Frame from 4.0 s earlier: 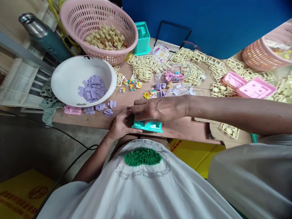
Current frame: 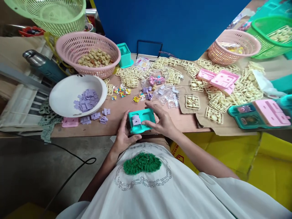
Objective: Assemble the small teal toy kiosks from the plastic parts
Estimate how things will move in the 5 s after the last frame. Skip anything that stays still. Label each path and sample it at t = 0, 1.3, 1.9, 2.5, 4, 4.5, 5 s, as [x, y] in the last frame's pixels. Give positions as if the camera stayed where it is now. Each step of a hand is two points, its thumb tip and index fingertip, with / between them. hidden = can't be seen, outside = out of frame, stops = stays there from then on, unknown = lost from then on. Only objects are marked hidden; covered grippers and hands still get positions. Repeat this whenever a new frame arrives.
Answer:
teal toy kiosk body: [141, 120] [137, 116] [137, 115] [136, 115] [135, 115] [140, 116] [142, 117]
small purple plastic part: [136, 120] [155, 107] [145, 108] [146, 107] [146, 107] [139, 114] [137, 117]
right hand: [142, 124]/[143, 103] [151, 112]/[150, 109] [142, 112]/[144, 106] [144, 111]/[144, 105] [144, 110]/[144, 105] [135, 117]/[133, 111] [138, 121]/[131, 114]

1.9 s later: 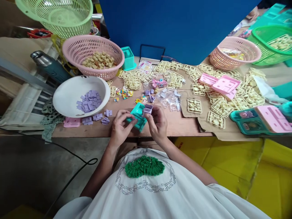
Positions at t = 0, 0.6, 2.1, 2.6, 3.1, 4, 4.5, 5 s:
teal toy kiosk body: [139, 117] [139, 117] [137, 117] [142, 118] [144, 119] [146, 121] [146, 122] [146, 123]
small purple plastic part: [148, 110] [148, 109] [148, 109] [142, 116] [139, 119] stops
left hand: [136, 119]/[135, 119] [136, 118]/[138, 118] [144, 128]/[130, 111] [144, 131]/[136, 112] [140, 131]/[139, 110] [140, 131]/[138, 108] [138, 131]/[139, 114] [138, 132]/[139, 116]
right hand: [145, 114]/[146, 109] [146, 113]/[147, 107] [147, 112]/[147, 108] [137, 119]/[136, 112] [140, 123]/[133, 116] [142, 122]/[136, 122] [139, 122]/[140, 125] [139, 121]/[141, 130]

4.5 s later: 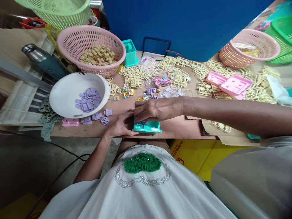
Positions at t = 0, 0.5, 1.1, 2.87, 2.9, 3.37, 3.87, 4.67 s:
teal toy kiosk body: [147, 123] [147, 125] [146, 122] [144, 122] [144, 122] [149, 128] [149, 129] [151, 131]
small purple plastic part: [141, 122] [141, 123] [140, 119] [140, 121] [140, 121] [143, 128] [144, 132] [149, 138]
left hand: [138, 133]/[140, 115] [138, 134]/[140, 116] [140, 135]/[141, 108] unknown
right hand: [139, 126]/[140, 128] [139, 124]/[141, 134] [143, 125]/[135, 120] [144, 134]/[134, 124] [144, 133]/[134, 124] [146, 130]/[143, 122] [146, 135]/[144, 129] [148, 140]/[154, 136]

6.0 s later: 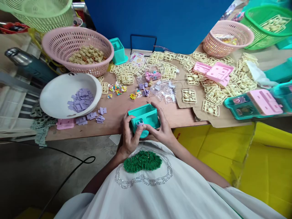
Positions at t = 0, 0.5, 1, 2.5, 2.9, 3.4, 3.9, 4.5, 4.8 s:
teal toy kiosk body: [144, 119] [144, 119] [143, 118] [140, 117] [140, 117] [141, 117] [142, 118] [141, 113] [138, 115]
small purple plastic part: [140, 124] [140, 124] [139, 122] [136, 115] [136, 113] [135, 113] [138, 105] hidden hidden
left hand: [139, 126]/[134, 118] [134, 122]/[133, 115] [133, 119]/[132, 113] [142, 127]/[132, 106] [143, 127]/[132, 108] [142, 126]/[131, 108] [142, 126]/[131, 108] [145, 122]/[130, 107] [148, 121]/[132, 106]
right hand: [141, 125]/[149, 102] [142, 122]/[148, 102] [139, 119]/[145, 101] [136, 119]/[135, 111] [136, 116]/[137, 111] [134, 117]/[135, 110] [130, 112]/[138, 103] [140, 110]/[144, 112] [137, 113]/[140, 114]

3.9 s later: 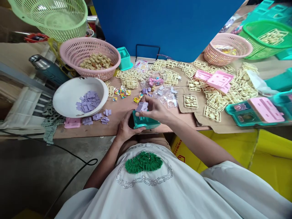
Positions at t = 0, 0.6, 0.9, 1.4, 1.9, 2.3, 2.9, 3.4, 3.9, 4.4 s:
small purple plastic part: [142, 107] hidden hidden hidden hidden hidden hidden [140, 116] stops
left hand: [145, 128]/[135, 111] [148, 125]/[134, 109] [151, 124]/[136, 109] [151, 123]/[136, 109] [150, 122]/[136, 109] [150, 123]/[135, 110] [150, 123]/[135, 109] [146, 124]/[136, 109] stops
right hand: [134, 113]/[142, 106] [143, 112]/[147, 115] [140, 116]/[144, 117] [141, 113]/[145, 116] [140, 113]/[144, 114] [140, 113]/[144, 115] [140, 112]/[143, 111] [139, 119]/[138, 115] stops

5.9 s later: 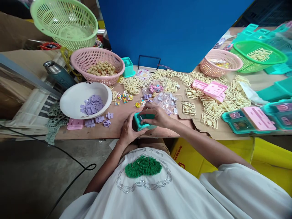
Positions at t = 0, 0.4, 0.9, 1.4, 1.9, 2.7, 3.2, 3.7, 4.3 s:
small purple plastic part: [141, 118] [168, 114] [166, 113] [163, 116] [144, 115] [138, 116] [136, 116] [137, 117] hidden
left hand: [147, 128]/[137, 112] [141, 128]/[133, 110] [135, 122]/[128, 108] [154, 118]/[153, 111] [143, 115]/[140, 111] [141, 128]/[132, 111] [140, 128]/[132, 111] [137, 126]/[134, 119] [137, 128]/[130, 115]
right hand: [140, 123]/[138, 116] [169, 102]/[166, 101] [169, 113]/[166, 111] [165, 121]/[160, 113] [146, 122]/[144, 109] [142, 117]/[138, 110] [139, 119]/[134, 116] [142, 120]/[133, 119] [137, 118]/[133, 124]

